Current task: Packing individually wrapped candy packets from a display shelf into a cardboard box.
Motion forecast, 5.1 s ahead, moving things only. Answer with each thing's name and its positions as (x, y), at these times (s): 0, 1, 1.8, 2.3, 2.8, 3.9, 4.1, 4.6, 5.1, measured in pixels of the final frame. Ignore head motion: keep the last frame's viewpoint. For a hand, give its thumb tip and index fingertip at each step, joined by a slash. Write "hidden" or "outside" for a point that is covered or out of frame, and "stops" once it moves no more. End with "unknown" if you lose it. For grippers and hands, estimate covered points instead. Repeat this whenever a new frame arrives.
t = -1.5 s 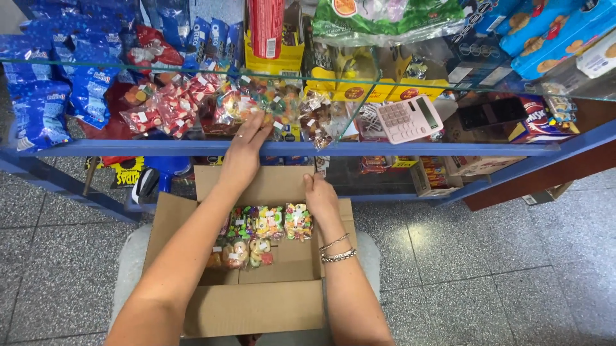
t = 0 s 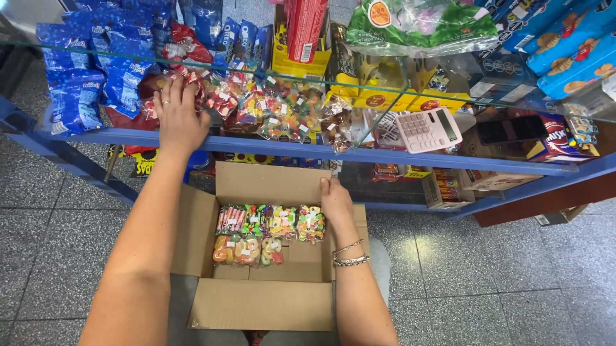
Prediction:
clear packet of mixed gummies: hidden hidden (222, 84) (248, 132) (293, 251) stops
left hand: (203, 115)/(195, 89) (207, 118)/(206, 89) (222, 94)/(219, 78) (242, 143)/(246, 116) (283, 251)/(283, 240) (282, 261)/(280, 264) (285, 261)/(284, 262) (289, 217)/(294, 211) (236, 88)/(218, 68)

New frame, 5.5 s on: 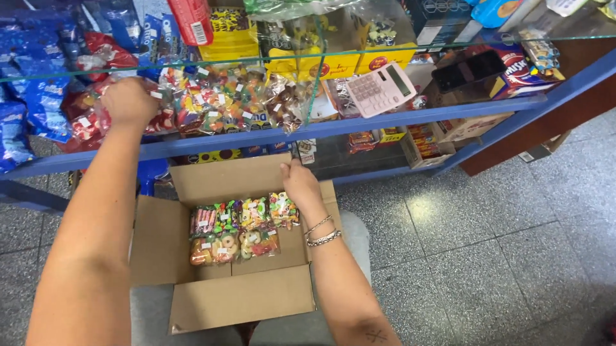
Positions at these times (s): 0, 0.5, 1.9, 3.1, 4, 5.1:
clear packet of mixed gummies: (152, 93) (146, 83) (274, 239) stops
clear packet of mixed gummies: hidden hidden hidden (155, 83) (284, 245) (293, 240)
left hand: (151, 100)/(142, 95) (149, 79)/(139, 69) (265, 241)/(267, 237) (161, 77)/(130, 69) (285, 246)/(286, 231) (271, 217)/(272, 216)

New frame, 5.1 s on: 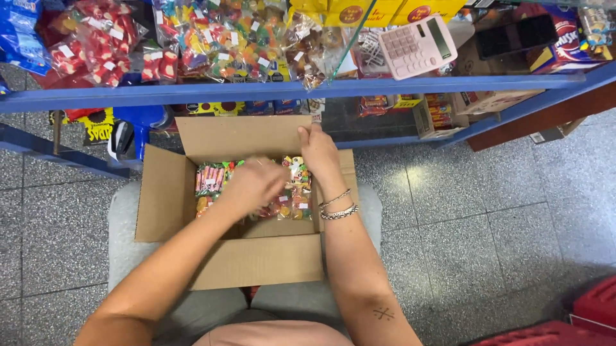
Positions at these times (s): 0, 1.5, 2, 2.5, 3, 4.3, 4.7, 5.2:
clear packet of red and green gummies: hidden hidden hidden hidden (99, 28) (237, 124) (265, 186) (301, 208)
left hand: (285, 180)/(285, 178) (188, 306)/(231, 298) (159, 48)/(113, 4) (156, 56)/(127, 21) (126, 48)/(116, 41) (239, 130)/(239, 86) (269, 195)/(267, 187) (294, 201)/(300, 188)

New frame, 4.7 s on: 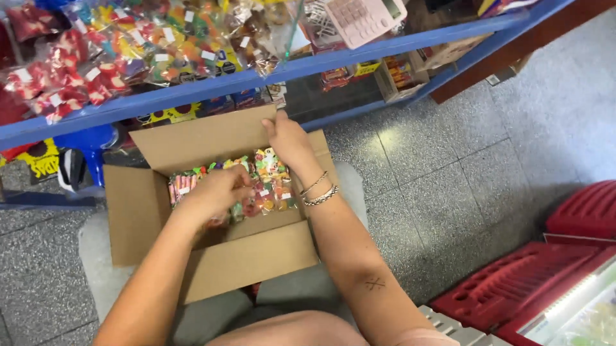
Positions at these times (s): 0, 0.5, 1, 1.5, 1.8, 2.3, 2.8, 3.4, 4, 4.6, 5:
clear packet of red and green gummies: (244, 185) (288, 197) (288, 192) (268, 196) stops
clear packet of red and orange gummies: outside outside outside outside outside outside outside (156, 124) (244, 160) (265, 194) (263, 193)
left hand: (251, 193)/(247, 185) (278, 194)/(281, 180) (283, 200)/(288, 187) (268, 187)/(267, 181) (244, 167)/(243, 163) (8, 88)/outside outside (153, 105)/(164, 97) (252, 168)/(249, 171) (267, 198)/(261, 193) (268, 215)/(269, 204)

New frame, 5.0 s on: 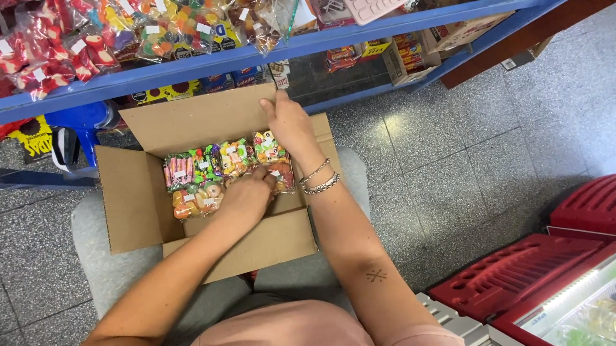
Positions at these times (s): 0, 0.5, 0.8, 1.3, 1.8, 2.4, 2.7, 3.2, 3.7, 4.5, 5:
open cardboard box: (219, 183) (224, 186) (224, 191) (224, 195) (200, 201) (197, 198) (198, 192) (204, 185) (207, 189) (207, 174) (202, 186)
clear packet of red and orange gummies: (262, 176) (237, 183) stops
left hand: (267, 199)/(268, 188) (261, 163)/(261, 161) (238, 149)/(239, 142) (246, 160)/(249, 158) (213, 165)/(216, 160) (102, 130)/(45, 116) (101, 131)/(57, 105) (119, 118)/(85, 97) (119, 119)/(86, 100) (110, 114)/(87, 98) (111, 119)/(80, 106)
right hand: (260, 101)/(272, 109) (260, 102)/(273, 110) (258, 100)/(270, 104) (257, 96)/(268, 104) (227, 91)/(235, 102) (242, 84)/(244, 91) (241, 76)/(243, 88) (248, 74)/(255, 88) (246, 76)/(254, 87) (245, 65)/(252, 88) (236, 68)/(246, 84)

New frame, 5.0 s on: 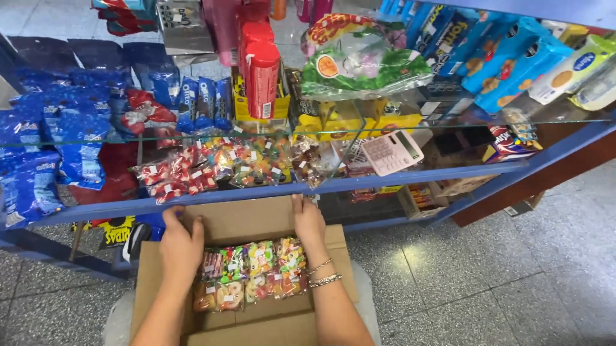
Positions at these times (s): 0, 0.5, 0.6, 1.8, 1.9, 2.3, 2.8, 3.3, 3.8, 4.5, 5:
left hand: (198, 221)/(181, 210) (196, 226)/(188, 211) (195, 227)/(188, 214) (203, 225)/(191, 211) (202, 225)/(191, 211) (202, 227)/(191, 214) (233, 297)/(230, 263) (268, 276)/(264, 274) (236, 224)/(231, 205) (291, 261)/(293, 255) (285, 252)/(288, 248)

